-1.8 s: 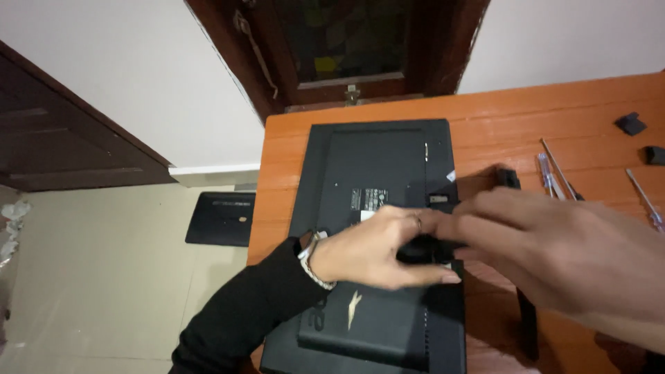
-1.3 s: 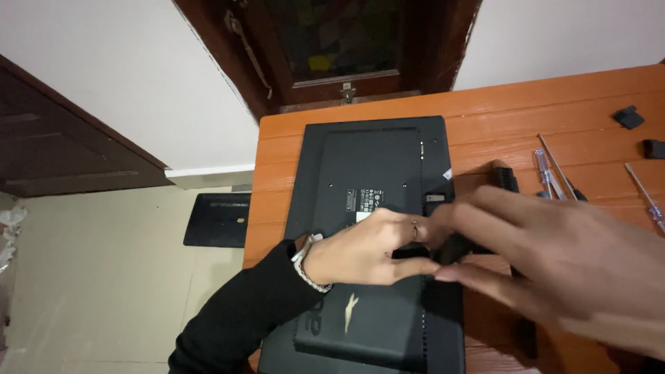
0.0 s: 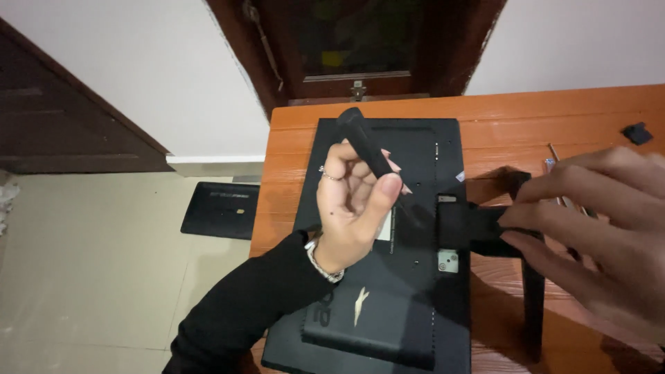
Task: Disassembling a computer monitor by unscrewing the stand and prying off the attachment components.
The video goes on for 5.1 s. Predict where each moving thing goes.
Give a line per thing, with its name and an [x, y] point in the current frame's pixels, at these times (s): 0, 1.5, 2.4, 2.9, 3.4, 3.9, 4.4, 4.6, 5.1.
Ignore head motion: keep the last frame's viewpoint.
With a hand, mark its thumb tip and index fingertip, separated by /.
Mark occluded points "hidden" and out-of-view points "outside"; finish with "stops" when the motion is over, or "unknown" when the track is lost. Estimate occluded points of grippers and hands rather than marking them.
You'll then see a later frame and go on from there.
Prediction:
black-handled screwdriver: [369, 149] [465, 237] [471, 251] [446, 244] [462, 255] [456, 257] [459, 253] [462, 248] [456, 254]
left hand: [393, 183]/[377, 161] [465, 279]/[445, 242] [458, 271]/[462, 230] [454, 267]/[453, 224] [454, 275]/[483, 213] [460, 284]/[480, 223] [456, 269]/[477, 210] [456, 279]/[463, 224] [456, 273]/[478, 207]
right hand: [511, 229]/[511, 225] [471, 253]/[455, 228] [477, 272]/[444, 242] [525, 250]/[444, 242] [536, 261]/[448, 235] [492, 279]/[453, 263] [501, 263]/[437, 241] [472, 271]/[455, 228] [527, 246]/[457, 254]

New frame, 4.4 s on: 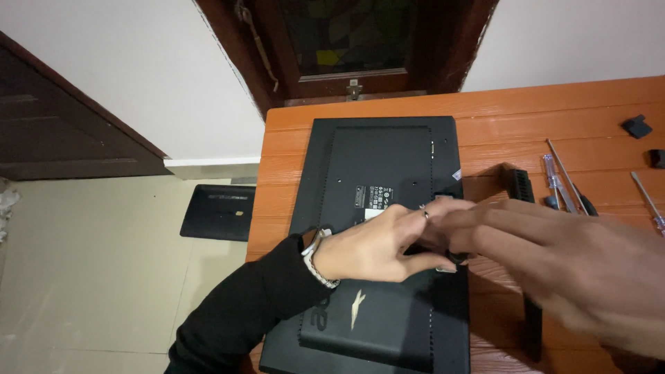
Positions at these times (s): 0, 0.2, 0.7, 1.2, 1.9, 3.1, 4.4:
black-handled screwdriver: [455, 255] [458, 249] [452, 255] [452, 255] [448, 247] [404, 172] [410, 178]
left hand: [453, 271]/[473, 210] [452, 281]/[459, 224] [453, 275]/[473, 207] [459, 291]/[483, 210] [456, 269]/[477, 194] [419, 197]/[406, 151] [423, 198]/[411, 157]
right hand: [497, 264]/[432, 242] [468, 273]/[450, 229] [524, 246]/[453, 255] [504, 250]/[443, 237] [520, 232]/[451, 243] [457, 255]/[450, 260] outside/[656, 166]

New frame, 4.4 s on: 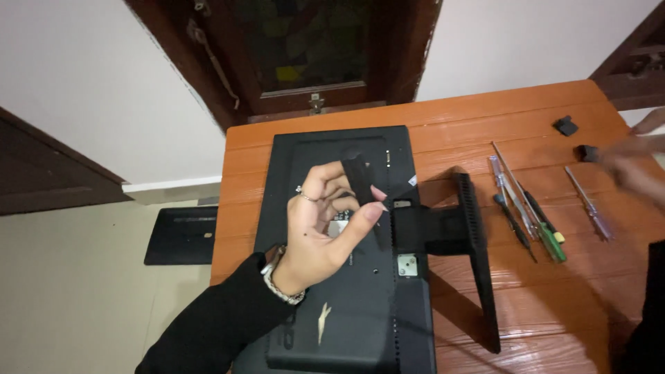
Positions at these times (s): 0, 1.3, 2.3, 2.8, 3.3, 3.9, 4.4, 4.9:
black-handled screwdriver: [362, 187] [366, 187] [368, 189] [391, 204] [410, 233] [422, 232] [428, 234] [426, 236]
small black plastic hinge cover: [586, 154] [581, 122] stops
tiny dark screw: hidden hidden [605, 158] hidden hidden [574, 159] hidden hidden
left hand: [375, 205]/[361, 167] [381, 209]/[369, 173] [383, 211]/[371, 175] [403, 228]/[396, 189] [412, 262]/[411, 219] [420, 261]/[426, 224] [426, 260]/[424, 231] [416, 255]/[435, 214]
right hand: [598, 159]/[589, 159] [588, 129]/[586, 128] [617, 158]/[615, 157] unknown

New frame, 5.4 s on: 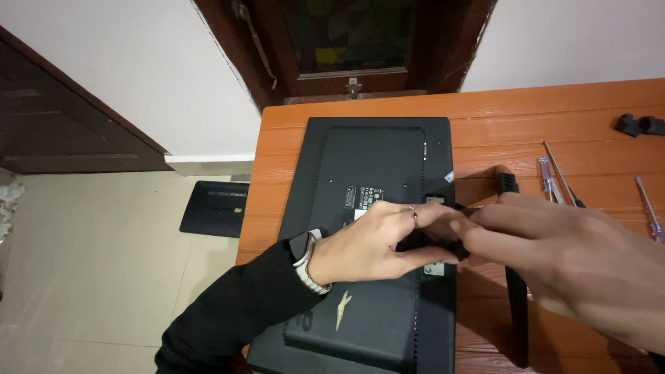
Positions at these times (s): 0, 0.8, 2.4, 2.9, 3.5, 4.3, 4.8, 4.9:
black-handled screwdriver: [457, 247] [466, 245] hidden hidden hidden hidden [481, 240] [475, 240]
left hand: [452, 263]/[466, 225] [450, 252]/[469, 251] [412, 265]/[421, 254] [364, 218]/[371, 209] [369, 213]/[377, 203] [459, 286]/[476, 258] [459, 265]/[459, 233] [467, 267]/[460, 231]
right hand: [516, 251]/[447, 237] [553, 242]/[459, 231] [366, 337]/[301, 314] [341, 352]/[292, 320] outside/[257, 329] outside/[290, 334] [481, 259]/[459, 221] [471, 247]/[460, 226]

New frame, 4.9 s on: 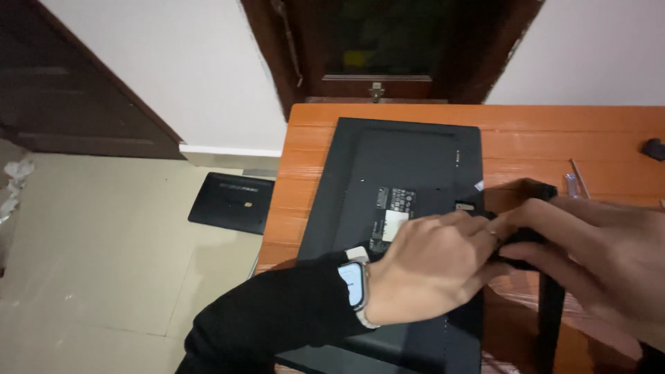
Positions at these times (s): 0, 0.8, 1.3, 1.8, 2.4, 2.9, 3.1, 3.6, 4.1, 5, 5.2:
black-handled screwdriver: [516, 241] [502, 255] [497, 248] [503, 252] [495, 252] [493, 251] [509, 256] [491, 256] [514, 252] [513, 253] [509, 257]
left hand: [510, 266]/[499, 232] [491, 273]/[489, 254] [504, 284]/[499, 253] [495, 264]/[514, 239] [501, 273]/[503, 241] [492, 266]/[522, 219] [496, 276]/[508, 215] [501, 279]/[521, 225] [501, 284]/[517, 223] [501, 277]/[502, 230] [505, 278]/[484, 252]
right hand: [513, 247]/[500, 227] [521, 274]/[479, 228] [506, 253]/[519, 245] [565, 245]/[506, 246] [523, 255]/[487, 229] [592, 260]/[494, 253] [511, 286]/[484, 235] [560, 260]/[498, 247] [519, 265]/[523, 241] [518, 283]/[505, 241] [519, 276]/[493, 240]

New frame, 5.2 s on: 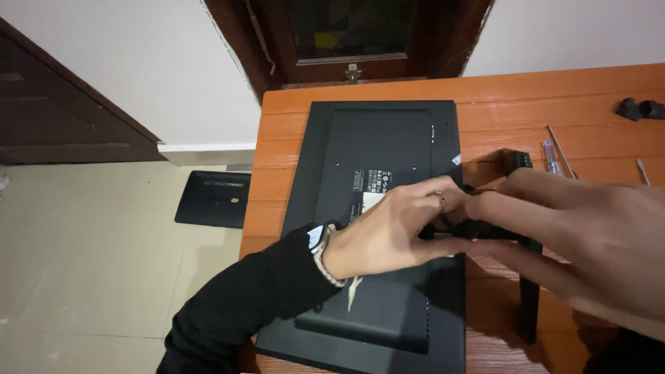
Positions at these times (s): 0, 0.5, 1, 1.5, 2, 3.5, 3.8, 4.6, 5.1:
black-handled screwdriver: [479, 228] [476, 228] [474, 224] [473, 223] [468, 226] [476, 224] [475, 227] [441, 168] [424, 153]
left hand: [475, 249]/[454, 225] [471, 238]/[481, 206] [475, 248]/[483, 194] [470, 238]/[491, 182] [475, 249]/[482, 191] [474, 248]/[482, 186] [474, 251]/[483, 191] [448, 194]/[453, 165] [430, 175]/[439, 152]
right hand: [490, 246]/[463, 212] [512, 234]/[468, 218] [527, 210]/[475, 216] [544, 212]/[485, 226] [502, 228]/[456, 207] [490, 236]/[455, 203] [565, 222]/[462, 210] [582, 193]/[578, 137] [464, 245]/[474, 233]

